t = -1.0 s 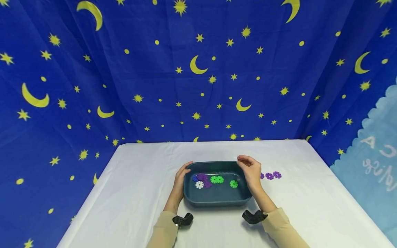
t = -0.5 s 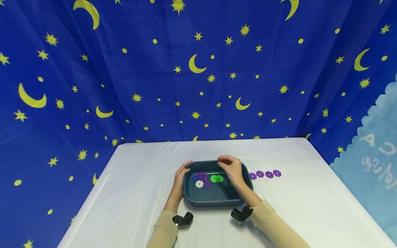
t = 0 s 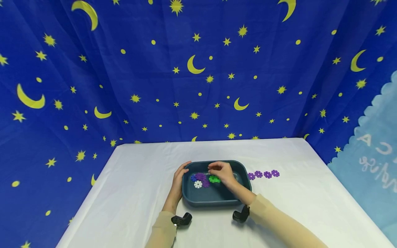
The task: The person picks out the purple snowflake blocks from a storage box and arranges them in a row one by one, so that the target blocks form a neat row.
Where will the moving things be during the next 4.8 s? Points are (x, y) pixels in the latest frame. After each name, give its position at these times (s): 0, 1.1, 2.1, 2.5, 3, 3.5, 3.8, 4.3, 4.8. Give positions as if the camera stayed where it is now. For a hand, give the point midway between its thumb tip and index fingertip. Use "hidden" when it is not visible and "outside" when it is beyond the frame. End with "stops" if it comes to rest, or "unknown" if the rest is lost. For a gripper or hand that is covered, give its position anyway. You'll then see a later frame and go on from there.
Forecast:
purple snowflake block: (206, 185) (205, 184) (206, 184) (206, 183) (208, 180) (221, 171) (230, 170) (241, 169) (254, 166)
right hand: (207, 170) (203, 183) (202, 184) (203, 180) (207, 175) (220, 167) (230, 165) (241, 164) (255, 161)

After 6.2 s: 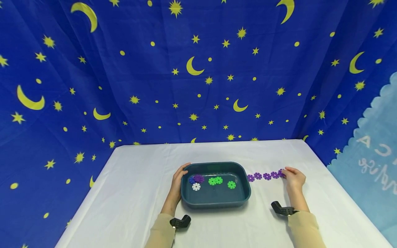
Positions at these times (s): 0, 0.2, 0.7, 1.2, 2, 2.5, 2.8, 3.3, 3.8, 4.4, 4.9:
right hand: (282, 170) (284, 172) (285, 172) (288, 170) (272, 162) (250, 160) (239, 161) (218, 162) (202, 168) (197, 177) (197, 180)

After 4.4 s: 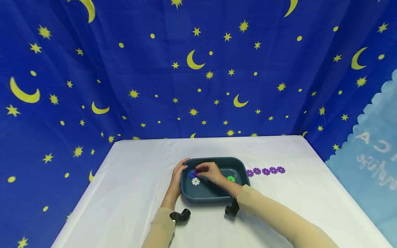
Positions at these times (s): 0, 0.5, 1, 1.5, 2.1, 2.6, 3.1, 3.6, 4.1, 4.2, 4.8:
purple snowflake block: (198, 173) (200, 174) (201, 174) (202, 173) (205, 169) (219, 164) (235, 162) (251, 161) (268, 160) (270, 161) (284, 164)
right hand: (196, 172) (196, 175) (196, 176) (197, 173) (200, 168) (214, 164) (231, 162) (247, 160) (264, 159) (267, 159) (281, 163)

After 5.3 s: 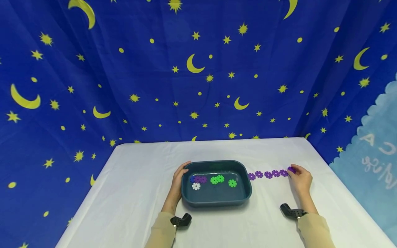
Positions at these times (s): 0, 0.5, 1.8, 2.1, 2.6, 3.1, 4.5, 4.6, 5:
right hand: (289, 168) (291, 170) (273, 159) (261, 157) (236, 156) (219, 158) (202, 176) (202, 177) (202, 180)

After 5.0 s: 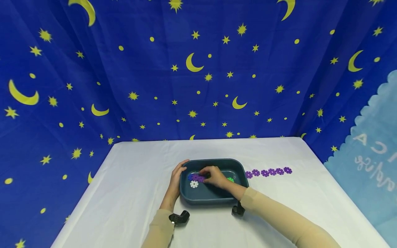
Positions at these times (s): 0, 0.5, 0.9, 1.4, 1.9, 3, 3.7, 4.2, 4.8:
purple snowflake block: (201, 178) (201, 179) (203, 177) (205, 173) (212, 167) (241, 161) (260, 158) (276, 158) (292, 162)
right hand: (200, 178) (199, 180) (200, 178) (203, 172) (211, 165) (241, 160) (260, 157) (276, 157) (292, 161)

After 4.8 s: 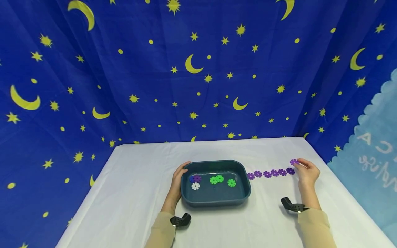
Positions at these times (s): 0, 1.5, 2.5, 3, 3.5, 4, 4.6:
purple snowflake block: (294, 163) (299, 170) stops
right hand: (295, 161) (304, 167) (267, 154) (246, 152) (218, 155) (200, 168) (195, 176)

